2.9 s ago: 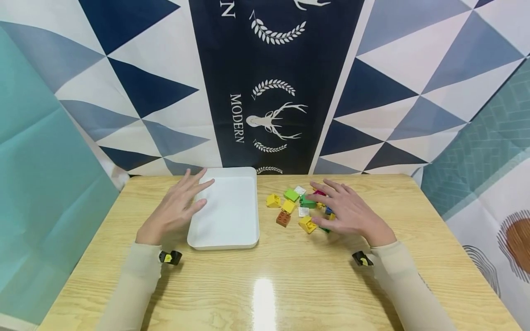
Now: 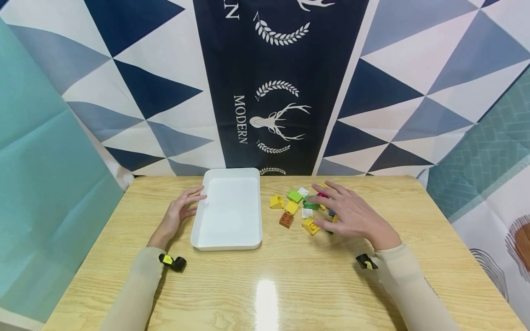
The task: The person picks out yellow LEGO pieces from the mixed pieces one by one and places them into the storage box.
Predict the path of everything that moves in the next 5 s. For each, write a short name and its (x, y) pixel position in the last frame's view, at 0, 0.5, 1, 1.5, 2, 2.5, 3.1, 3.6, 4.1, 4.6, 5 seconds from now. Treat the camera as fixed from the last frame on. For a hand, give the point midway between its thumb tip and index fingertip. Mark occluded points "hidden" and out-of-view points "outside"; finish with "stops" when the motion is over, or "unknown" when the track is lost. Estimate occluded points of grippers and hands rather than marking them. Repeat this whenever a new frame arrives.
left hand: (205, 195) (208, 198) (210, 204) stops
right hand: (320, 211) (320, 211) (320, 211) (321, 210) (329, 208) (341, 213) (342, 228) stops

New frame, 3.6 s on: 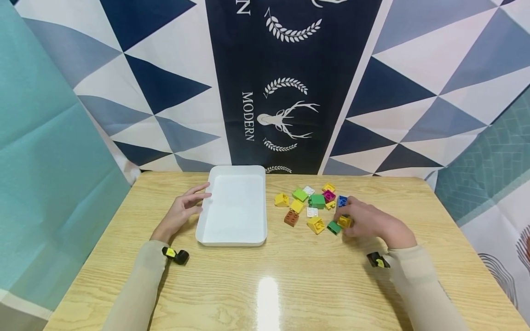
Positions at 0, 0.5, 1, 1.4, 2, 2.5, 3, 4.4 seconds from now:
yellow square LEGO brick: (344, 222) (344, 221) (345, 221) (345, 220) (346, 219) (347, 218) (348, 218) (342, 206)
right hand: (348, 230) (348, 229) (349, 228) (349, 229) (349, 227) (349, 227) (349, 226) (343, 212)

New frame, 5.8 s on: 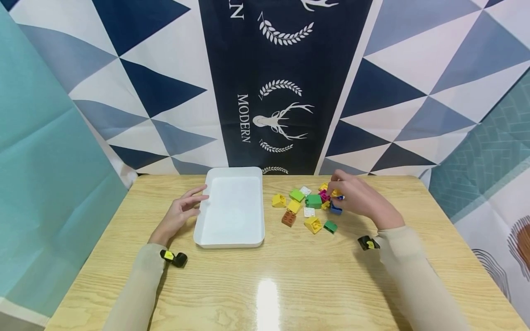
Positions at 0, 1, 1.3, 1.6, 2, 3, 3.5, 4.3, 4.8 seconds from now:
yellow square LEGO brick: (336, 194) (320, 186) (314, 186) (308, 185) (300, 185) (277, 186) (267, 187) (254, 188) (249, 191)
right hand: (339, 199) (321, 192) (317, 192) (311, 192) (303, 192) (278, 193) (268, 194) (255, 196) (253, 199)

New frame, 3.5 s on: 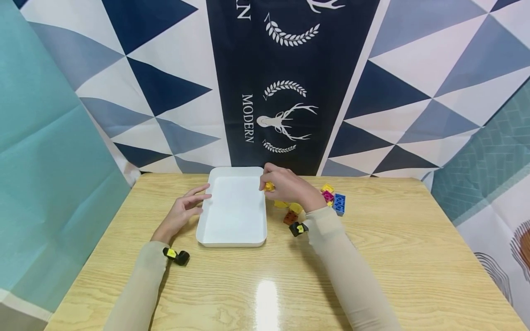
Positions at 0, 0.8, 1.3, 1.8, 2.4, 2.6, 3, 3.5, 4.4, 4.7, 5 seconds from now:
yellow square LEGO brick: (270, 187) (257, 188) (252, 190) (250, 197) (247, 207) (246, 210) (246, 215) hidden hidden hidden hidden
right hand: (271, 194) (258, 195) (256, 199) (255, 207) (256, 215) (256, 218) (257, 223) stops

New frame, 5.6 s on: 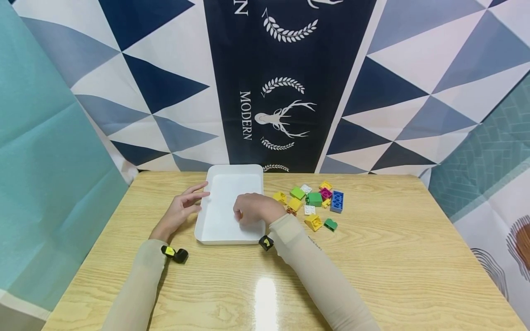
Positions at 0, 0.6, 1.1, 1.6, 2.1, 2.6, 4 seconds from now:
right hand: (253, 221) (248, 222) (247, 221) (247, 222) (247, 222) (246, 220) (245, 212)

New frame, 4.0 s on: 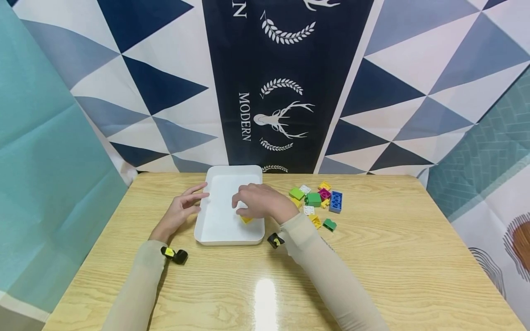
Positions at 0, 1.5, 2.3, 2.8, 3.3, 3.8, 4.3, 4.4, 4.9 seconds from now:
right hand: (245, 212) (260, 203) (272, 198) (282, 196) (295, 195) (298, 193) (296, 191) (296, 192) (296, 195)

